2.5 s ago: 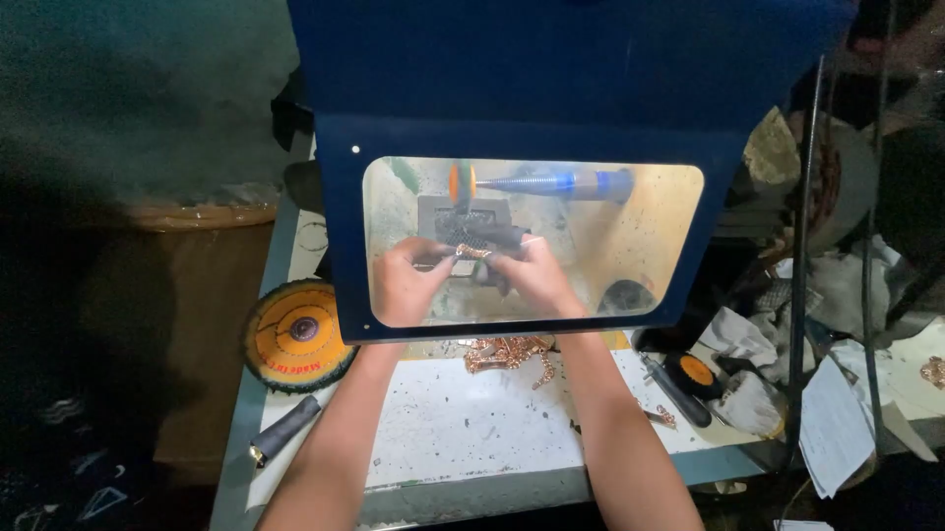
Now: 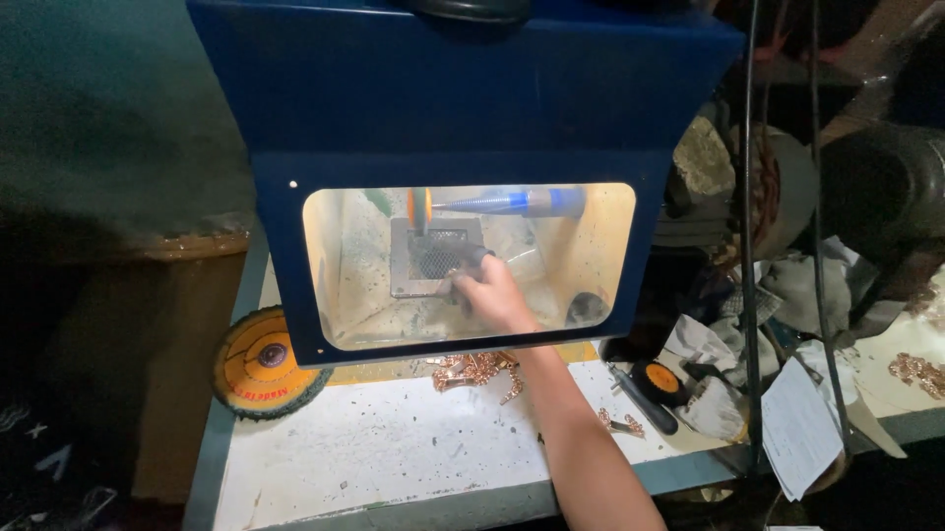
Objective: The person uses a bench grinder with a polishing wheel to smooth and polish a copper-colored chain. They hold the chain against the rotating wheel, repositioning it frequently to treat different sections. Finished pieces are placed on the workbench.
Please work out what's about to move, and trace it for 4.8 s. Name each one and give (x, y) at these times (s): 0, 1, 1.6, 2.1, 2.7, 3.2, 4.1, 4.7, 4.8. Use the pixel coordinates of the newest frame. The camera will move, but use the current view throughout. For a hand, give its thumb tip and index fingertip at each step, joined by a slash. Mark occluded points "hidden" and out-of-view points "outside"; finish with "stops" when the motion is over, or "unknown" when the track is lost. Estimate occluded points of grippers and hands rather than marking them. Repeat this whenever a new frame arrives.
copper chain bracelet: (455, 276) (435, 271) (420, 264) (410, 250) (419, 240) stops
right hand: (447, 277)/(438, 259) (442, 290)/(435, 266) (425, 277)/(421, 282) (403, 256)/(406, 261) (413, 240)/(414, 257) (418, 242)/(413, 252) (412, 238)/(409, 246) (406, 247)/(402, 242) (404, 248)/(400, 244)

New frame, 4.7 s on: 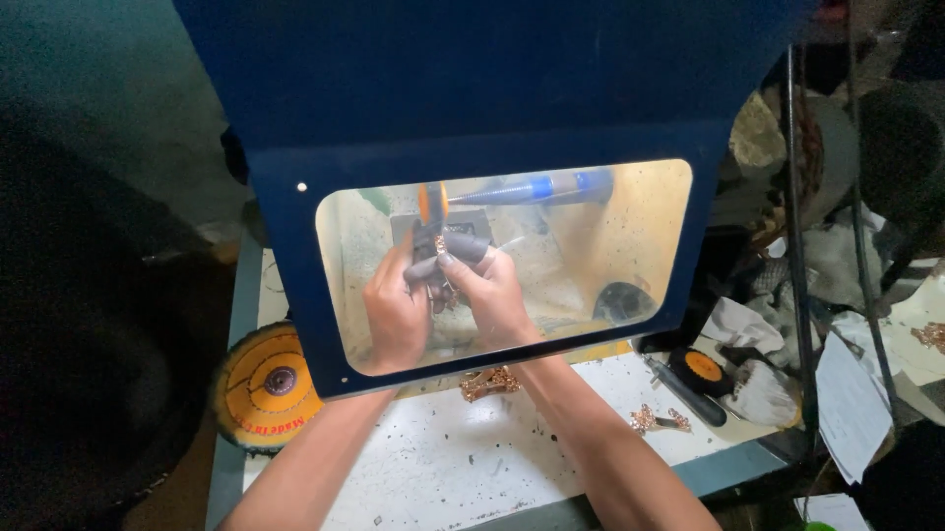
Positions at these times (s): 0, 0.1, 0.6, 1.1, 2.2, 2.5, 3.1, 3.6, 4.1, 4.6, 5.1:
copper chain bracelet: (440, 246) (442, 248) (439, 246) (443, 245) (440, 248) (435, 243) (438, 245) (438, 244) (438, 245) (441, 252) (438, 276)
right hand: (424, 251)/(417, 246) (422, 253)/(416, 249) (428, 247)/(418, 252) (435, 253)/(429, 263) (431, 257)/(432, 275) (424, 248)/(426, 268) (429, 252)/(429, 272) (429, 250)/(428, 268) (429, 253)/(425, 270) (436, 268)/(439, 285) (436, 302)/(426, 300)

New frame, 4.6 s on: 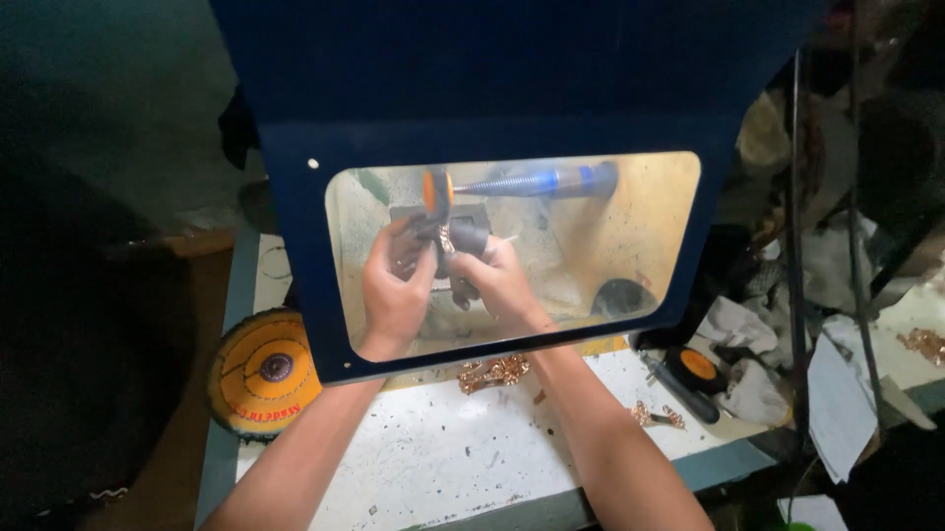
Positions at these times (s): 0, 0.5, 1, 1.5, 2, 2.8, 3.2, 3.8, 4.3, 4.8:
copper chain bracelet: (446, 242) (442, 266) (447, 266) (452, 249) (456, 250) (460, 244) (455, 230) (429, 223) (427, 217) (429, 241)
left hand: (430, 247)/(420, 217) (431, 230)/(422, 217) (428, 241)/(402, 216) (438, 242)/(419, 222) (434, 246)/(421, 226) (435, 235)/(423, 216) (432, 223)/(423, 212) (413, 227)/(411, 233) (410, 226)/(409, 232) (400, 232)/(405, 224)
right hand: (442, 257)/(443, 274) (439, 292)/(429, 290) (458, 285)/(448, 283) (469, 270)/(470, 271) (466, 263)/(466, 267) (472, 255)/(479, 258) (466, 248)/(484, 254) (449, 241)/(464, 252) (445, 239)/(461, 250) (431, 257)/(429, 254)

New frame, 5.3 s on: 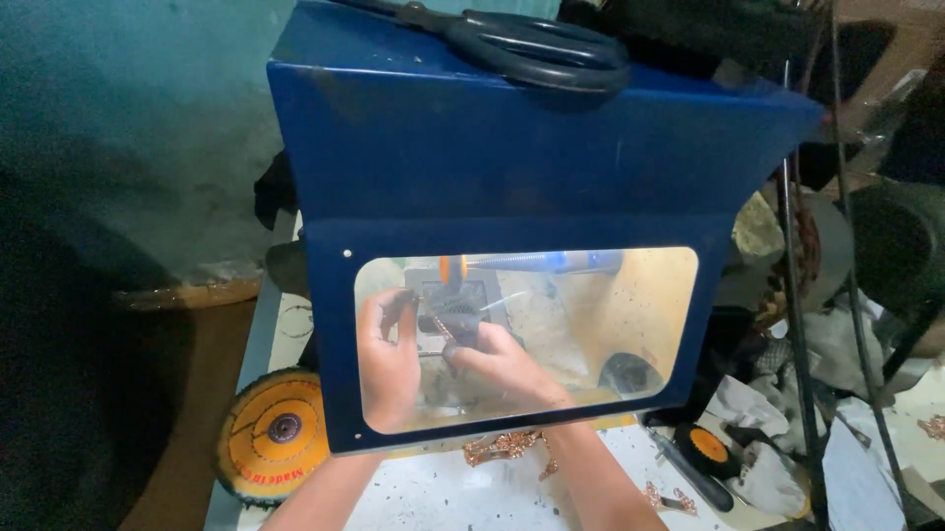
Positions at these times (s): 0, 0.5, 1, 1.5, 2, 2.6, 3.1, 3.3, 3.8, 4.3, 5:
copper chain bracelet: (442, 327) (441, 324) (449, 305) (453, 302) (453, 301) (450, 301) (450, 319) (448, 321) (420, 348) (432, 351) (432, 343)
left hand: (410, 306)/(409, 288) (425, 311)/(417, 277) (439, 305)/(433, 283) (439, 306)/(437, 282) (435, 300)/(440, 280) (434, 301)/(436, 280) (432, 303)/(436, 289) (445, 307)/(439, 292) (445, 296)/(425, 278) (435, 298)/(414, 285) (436, 307)/(416, 295)
right hand: (435, 356)/(426, 347) (436, 352)/(427, 347) (445, 304)/(449, 329) (448, 303)/(448, 330) (451, 305)/(448, 329) (446, 302)/(441, 331) (447, 335)/(454, 351) (443, 342)/(447, 354) (467, 341)/(467, 344) (476, 345)/(483, 332) (447, 303)/(474, 265)

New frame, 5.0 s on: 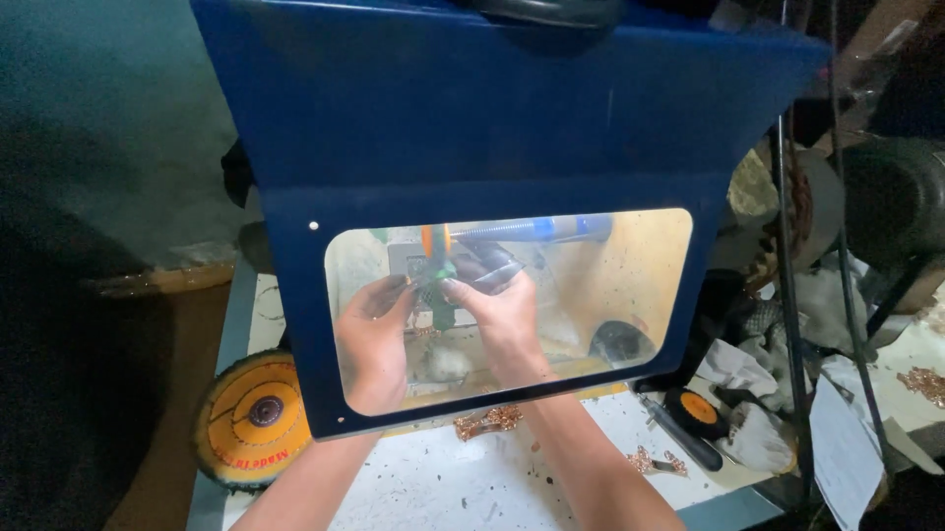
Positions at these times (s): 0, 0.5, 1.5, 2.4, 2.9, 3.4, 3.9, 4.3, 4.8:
copper chain bracelet: (418, 322) (423, 300) (439, 277) stops
green polishing compound bar: (439, 296) (460, 319) hidden hidden hidden hidden hidden hidden hidden
left hand: (420, 285)/(399, 273) (421, 284)/(403, 270) (426, 275)/(418, 256) stops
right hand: (431, 280)/(458, 239) (432, 327)/(453, 314) (427, 270)/(427, 299) (435, 281)/(425, 293) (434, 286)/(422, 291) (432, 281)/(427, 291) (428, 276)/(423, 291) (423, 274)/(414, 284) (422, 286)/(413, 295)

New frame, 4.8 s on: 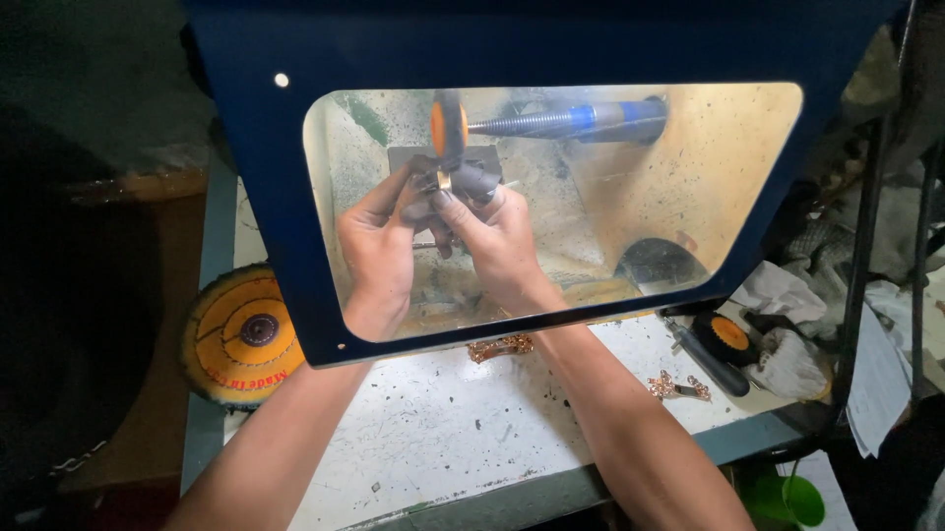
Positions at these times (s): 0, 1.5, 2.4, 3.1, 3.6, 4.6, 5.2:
copper chain bracelet: (444, 181) (457, 177) (451, 183) (450, 178) (448, 178) (424, 193) (433, 195)
left hand: (422, 177)/(421, 155) (433, 207)/(434, 161) (421, 240)/(426, 158) (421, 235)/(417, 149) (421, 230)/(417, 145) (398, 215)/(410, 153) (407, 214)/(416, 155)
right hand: (432, 191)/(421, 201) (448, 180)/(434, 201) (441, 195)/(427, 192) (446, 177)/(424, 174) (442, 180)/(421, 172) (437, 223)/(419, 223) (437, 227)/(441, 245)

